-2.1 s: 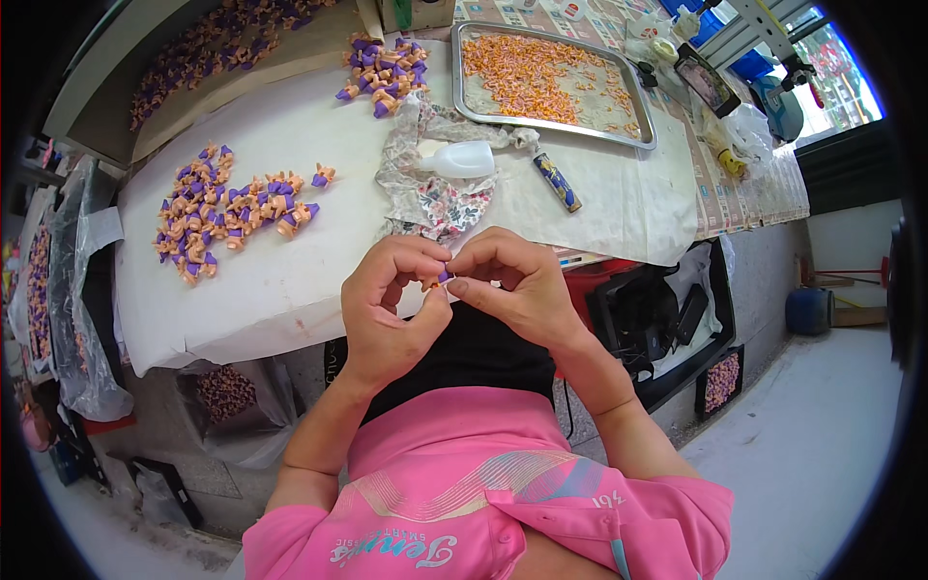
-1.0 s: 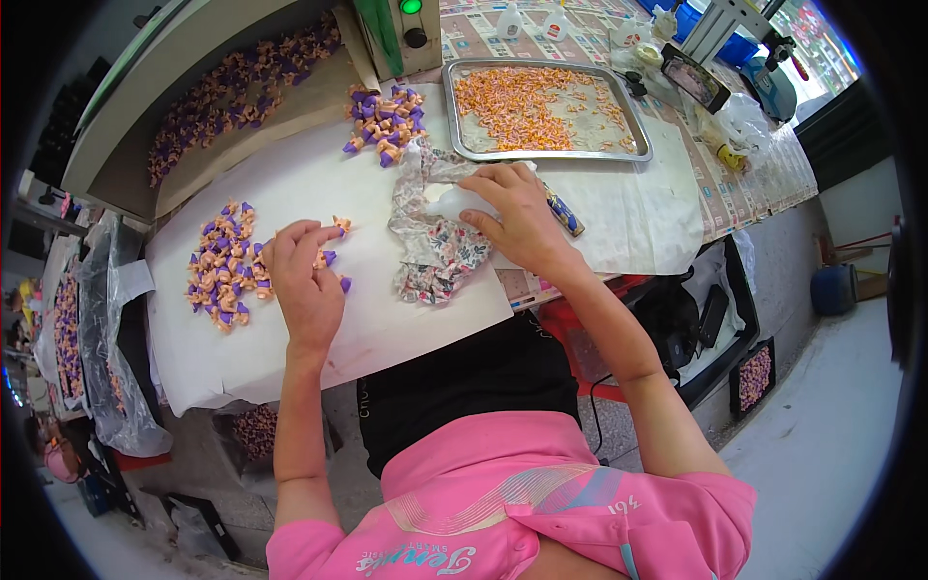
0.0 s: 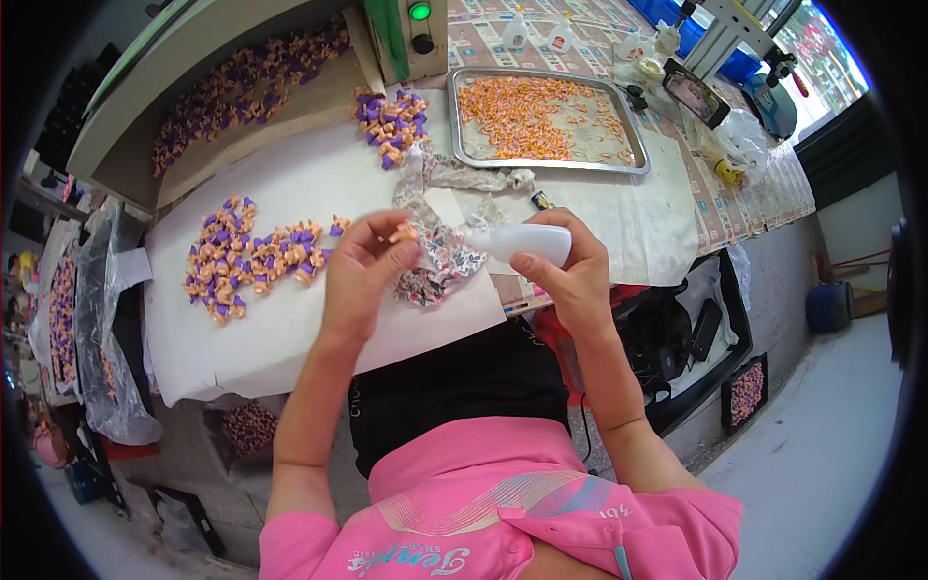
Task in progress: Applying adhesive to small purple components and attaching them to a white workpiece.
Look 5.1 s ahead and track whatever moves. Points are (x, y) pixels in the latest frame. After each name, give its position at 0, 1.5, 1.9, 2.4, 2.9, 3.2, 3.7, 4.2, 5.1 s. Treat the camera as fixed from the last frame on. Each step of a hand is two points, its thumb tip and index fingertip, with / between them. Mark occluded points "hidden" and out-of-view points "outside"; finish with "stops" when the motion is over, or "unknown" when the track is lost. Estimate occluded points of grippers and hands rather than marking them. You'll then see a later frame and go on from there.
white plastic glue bottle: (525, 244) (512, 283) (519, 266) (471, 220) (471, 208) stops
purple and peach figurine: (405, 233) (425, 286) (426, 284) (434, 283) (436, 287) (421, 287) (402, 284) (412, 295) (410, 302)
tiny orange plastic part: hidden hidden hidden hidden hidden hidden (416, 265) (421, 293) (415, 296)
left hand: (415, 246)/(406, 227) (429, 291)/(421, 278) (428, 289)/(420, 276) (436, 290)/(425, 275) (439, 294)/(427, 278) (425, 292)/(415, 279) (403, 286)/(399, 272) (417, 302)/(413, 285) (409, 306)/(406, 294)
right hand: (508, 262)/(521, 233) (477, 298)/(496, 271) (490, 279)/(508, 255) (479, 221)/(486, 198) (496, 118)/(495, 116) (489, 119)/(487, 119) (424, 262)/(419, 252) (430, 297)/(425, 284) (423, 299)/(418, 293)

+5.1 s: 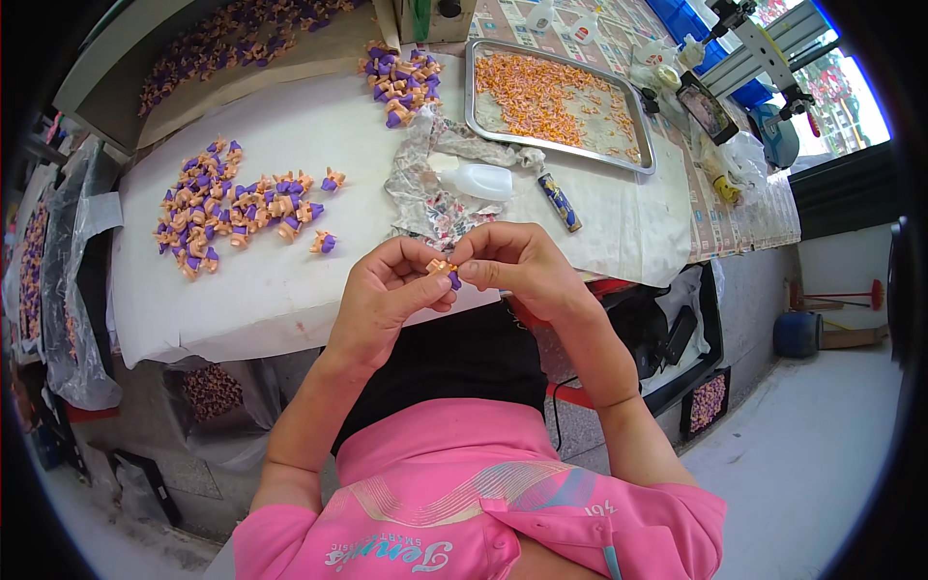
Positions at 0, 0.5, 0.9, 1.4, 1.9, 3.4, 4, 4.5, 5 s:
white plastic glue bottle: (481, 181) (481, 181) (481, 181) (481, 181) (481, 181) (502, 204) (541, 211) (520, 232) (516, 261)
purple and peach figurine: (445, 273) (452, 275) (458, 270) (466, 287) (421, 244) hidden hidden hidden hidden
purple and peach figurine: hidden hidden hidden hidden hidden hidden hidden (424, 172) (422, 245)
crumpled floral rag: (434, 199) (434, 199) (434, 199) (434, 199) (434, 199) (458, 215) (453, 206) stops
left hand: (443, 277)/(440, 263) (452, 282)/(448, 267) (468, 285)/(465, 257) (467, 297)/(470, 272) (425, 255)/(428, 235) (464, 149)/(479, 138) (457, 116)/(460, 101) (426, 184)/(431, 165) (430, 255)/(425, 233)
right hand: (464, 271)/(455, 263) (468, 277)/(467, 266) (479, 279)/(485, 258) (486, 292)/(492, 273) (485, 278)/(490, 258) (533, 211)/(542, 179) (577, 213)/(589, 187) (545, 239)/(556, 205) (501, 279)/(526, 237)

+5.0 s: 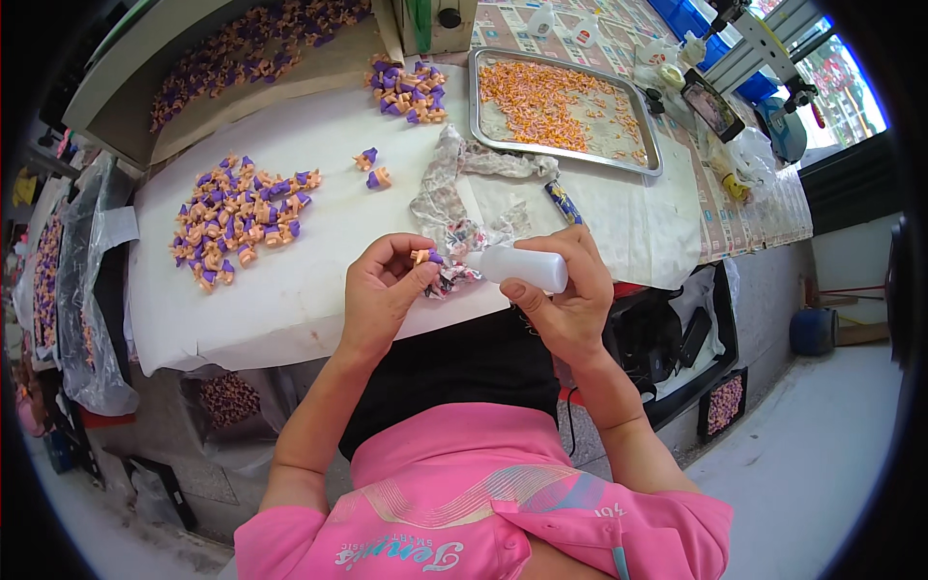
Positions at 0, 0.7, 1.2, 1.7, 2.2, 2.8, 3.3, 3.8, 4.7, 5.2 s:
white plastic glue bottle: (521, 268) (501, 267) (506, 267) (520, 246) (508, 202) (499, 185) stops
purple and peach figurine: (426, 257) (422, 257) (425, 257) (427, 257) (447, 249) (438, 240) (384, 248) (450, 245) (457, 266) (478, 274)
tiny orange plastic part: hidden hidden hidden hidden hidden hidden hidden (477, 244) (471, 267) (483, 276)
left hand: (434, 266)/(429, 246) (432, 264)/(427, 246) (434, 264)/(429, 246) (436, 265)/(431, 245) (455, 259)/(450, 238) (449, 256)/(439, 229) (400, 260)/(398, 231) (457, 256)/(451, 233) (469, 275)/(467, 254) (482, 281)/(484, 260)
right hand: (498, 288)/(521, 248) (477, 285)/(497, 247) (483, 283)/(502, 247) (505, 258)/(524, 229) (520, 199)/(529, 182) (536, 93)/(533, 92) (546, 40)/(548, 36) (492, 240)/(490, 235) (477, 265)/(482, 259) (491, 272)/(496, 267)

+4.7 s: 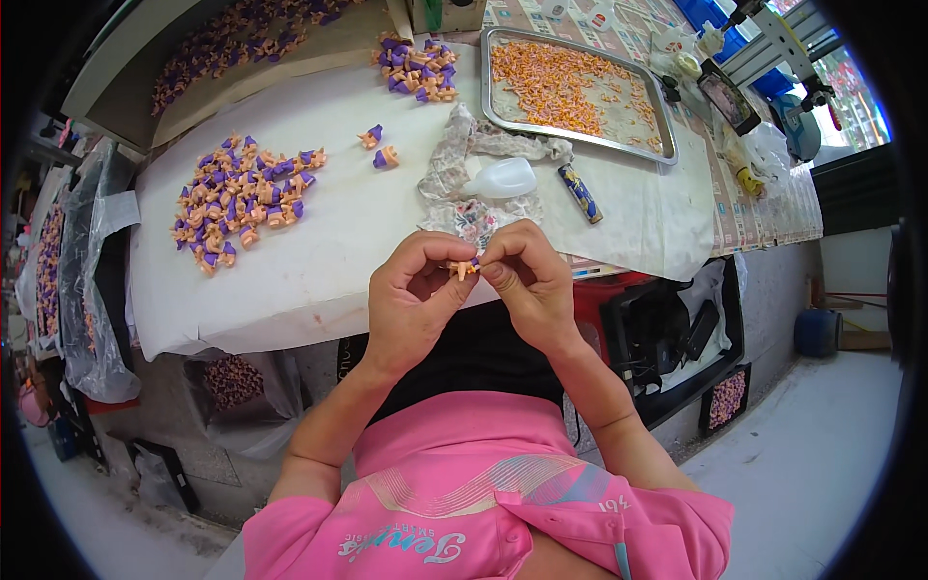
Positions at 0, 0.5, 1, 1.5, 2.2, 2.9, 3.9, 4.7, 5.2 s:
white plastic glue bottle: (503, 178) (503, 178) (503, 178) (503, 178) (499, 180) (538, 201) (520, 243) (524, 244) (502, 198)
purple and peach figurine: (461, 267) (472, 277) (468, 280) (457, 275) (311, 235) stops
purple and peach figurine: (386, 158) (386, 158) (386, 158) (386, 158) (386, 158) (395, 172) (431, 246) (433, 249) (417, 248)
left hand: (474, 276)/(472, 255) (486, 282)/(489, 262) (478, 284)/(486, 263) (467, 282)/(471, 263) (309, 239)/(311, 218) (400, 180)/(408, 152) (428, 249)/(429, 233) (433, 252)/(432, 235) (435, 245)/(434, 228)
right hand: (482, 266)/(487, 260) (496, 273)/(501, 268) (491, 276)/(499, 271) (481, 277)/(484, 264) (510, 176)/(509, 147) (533, 204)/(539, 180) (499, 254)/(521, 224) (508, 254)/(527, 226) (522, 191)/(534, 179)

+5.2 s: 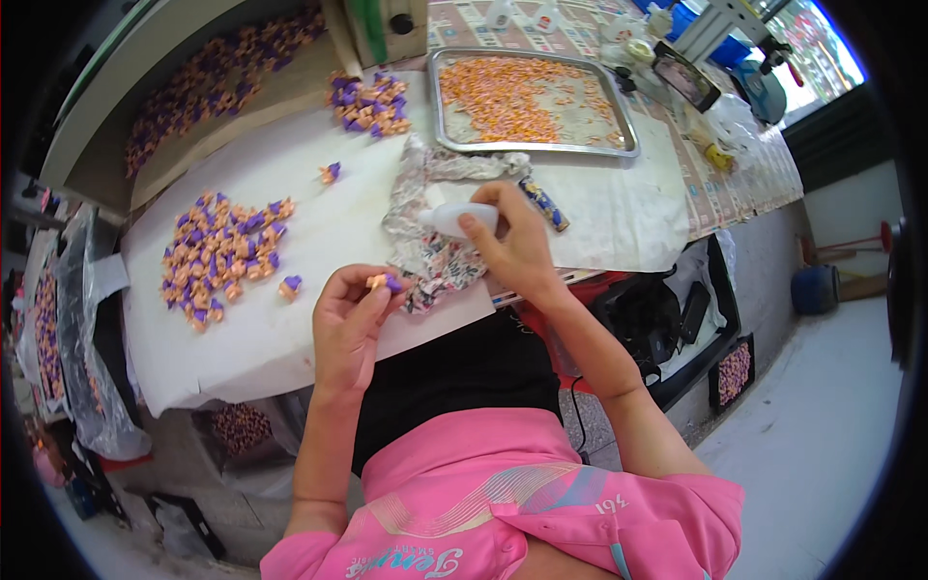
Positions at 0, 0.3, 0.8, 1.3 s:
purple and peach figurine: (384, 283) (401, 277) (412, 274) (406, 257)
left hand: (384, 289)/(382, 272) (402, 281)/(399, 262) (419, 276)/(413, 255) (407, 258)/(402, 239)
right hand: (465, 220)/(477, 205) (500, 144)/(498, 134) (502, 85)/(502, 83) (448, 250)/(451, 252)

